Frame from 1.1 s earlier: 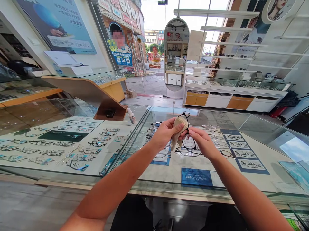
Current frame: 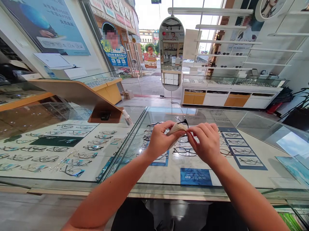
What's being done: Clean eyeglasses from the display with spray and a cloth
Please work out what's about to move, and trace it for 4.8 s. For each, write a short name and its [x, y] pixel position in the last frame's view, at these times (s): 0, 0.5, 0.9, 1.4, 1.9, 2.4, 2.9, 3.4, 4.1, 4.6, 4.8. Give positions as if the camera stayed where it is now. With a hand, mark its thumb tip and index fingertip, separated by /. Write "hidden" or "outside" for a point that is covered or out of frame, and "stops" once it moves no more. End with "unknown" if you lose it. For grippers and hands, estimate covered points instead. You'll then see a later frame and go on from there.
black-framed eyeglasses: [185, 129] [183, 131] [185, 129] [185, 130] [183, 131] [184, 131] [184, 132] [191, 100] [188, 98] [186, 103] [187, 100]
beige cleaning cloth: [177, 130] [172, 132] [177, 129] [175, 131] [173, 132] [175, 133] [176, 131] [179, 102] [175, 99] [177, 107] [174, 102]
left hand: [187, 132]/[181, 132] [184, 128]/[178, 128] [186, 130]/[180, 132] [185, 130]/[180, 131] [184, 127]/[179, 127] [182, 127]/[178, 123] [180, 128]/[180, 123] [194, 97]/[187, 95] [193, 92]/[183, 92] [183, 77]/[179, 93] [183, 80]/[181, 94]
right hand: [188, 131]/[187, 133] [191, 131]/[191, 131] [188, 132]/[187, 132] [190, 131]/[189, 134] [185, 131]/[184, 136] [184, 130]/[183, 135] [184, 130]/[182, 136] [191, 98]/[187, 106] [188, 98]/[184, 105] [185, 103]/[185, 111] [188, 100]/[184, 106]

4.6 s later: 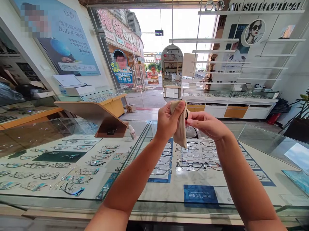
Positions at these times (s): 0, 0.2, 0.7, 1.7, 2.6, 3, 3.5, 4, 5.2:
black-framed eyeglasses: [188, 120] [188, 118] [187, 115] [185, 118] [187, 114] [186, 114] [187, 111] [195, 102] [193, 103]
beige cleaning cloth: [180, 124] [178, 120] [179, 114] [179, 119] [180, 118] [179, 115] [180, 114] [181, 118] [188, 124]
left hand: [185, 101]/[182, 112] [185, 104]/[183, 112] [191, 109]/[186, 107] [180, 99]/[183, 107] [181, 100]/[185, 107] [189, 107]/[183, 108] [182, 99]/[182, 103] [184, 103]/[185, 106] [191, 107]/[192, 106]
right hand: [187, 121]/[187, 127] [189, 118]/[187, 123] [187, 115]/[184, 121] [183, 117]/[181, 122] [188, 112]/[185, 119] [186, 114]/[183, 120] [187, 108]/[184, 114] [197, 100]/[193, 104] [195, 101]/[191, 105]

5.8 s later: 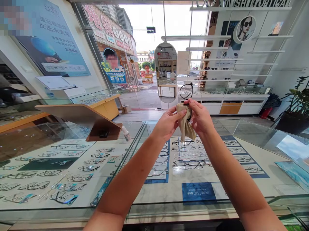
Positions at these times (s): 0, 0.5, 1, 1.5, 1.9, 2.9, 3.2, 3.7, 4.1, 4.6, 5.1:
beige cleaning cloth: [185, 123] [182, 123] [178, 124] [181, 123] [178, 124] [179, 123] [178, 121] [178, 120] [181, 124] [177, 122] [182, 123]
right hand: [188, 99]/[186, 103] [186, 100]/[182, 105] [184, 102]/[179, 104] [188, 99]/[183, 102] [188, 99]/[182, 102] [187, 100]/[183, 102] [187, 99]/[182, 101] [185, 101]/[179, 104] [189, 98]/[183, 103] [185, 101]/[179, 104] [190, 98]/[184, 103]

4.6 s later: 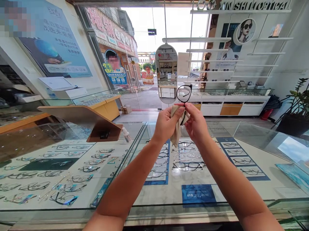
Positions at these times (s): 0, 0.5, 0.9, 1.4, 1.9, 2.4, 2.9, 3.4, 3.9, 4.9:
black-framed eyeglasses: [183, 104] [187, 103] [185, 103] [182, 104] [195, 99] [186, 123] [195, 123] [191, 125] [186, 129] [175, 129]
beige cleaning cloth: [177, 124] [182, 125] [181, 124] [179, 125] [179, 127] [180, 131] [191, 148] [123, 165] [120, 166] [114, 168]
left hand: [185, 108]/[186, 108] [190, 114]/[191, 112] [192, 115]/[189, 110] [182, 107]/[184, 110] [178, 106]/[182, 113] [179, 125]/[183, 127] [187, 143]/[193, 143] [126, 148]/[131, 152] [151, 139]/[147, 128] [172, 133]/[160, 125]
right hand: [185, 103]/[179, 106] [190, 101]/[184, 105] [188, 102]/[182, 105] [184, 105]/[176, 107] [198, 98]/[192, 100] [185, 127]/[182, 126] [194, 123]/[190, 124] [194, 126]/[191, 128] [189, 130]/[187, 134] [184, 142]/[190, 121]

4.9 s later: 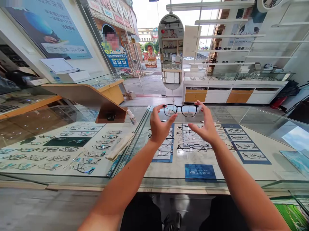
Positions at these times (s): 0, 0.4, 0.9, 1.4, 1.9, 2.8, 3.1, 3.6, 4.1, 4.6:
black-framed eyeglasses: [180, 110] [185, 115] [183, 113] [184, 111] stops
left hand: [177, 115]/[164, 106] [182, 119]/[169, 109] [181, 119]/[167, 109] [180, 118]/[169, 107] [180, 118]/[169, 107] [180, 117]/[168, 108] [180, 117]/[169, 108] [180, 117]/[169, 108] [178, 116]/[169, 105] [178, 115]/[169, 106]
right hand: [190, 124]/[197, 102] [189, 122]/[196, 110] [189, 120]/[198, 108] [191, 117]/[198, 104] [190, 116]/[198, 105] [190, 116]/[198, 106] [190, 116]/[199, 106] [191, 116]/[200, 105] stops

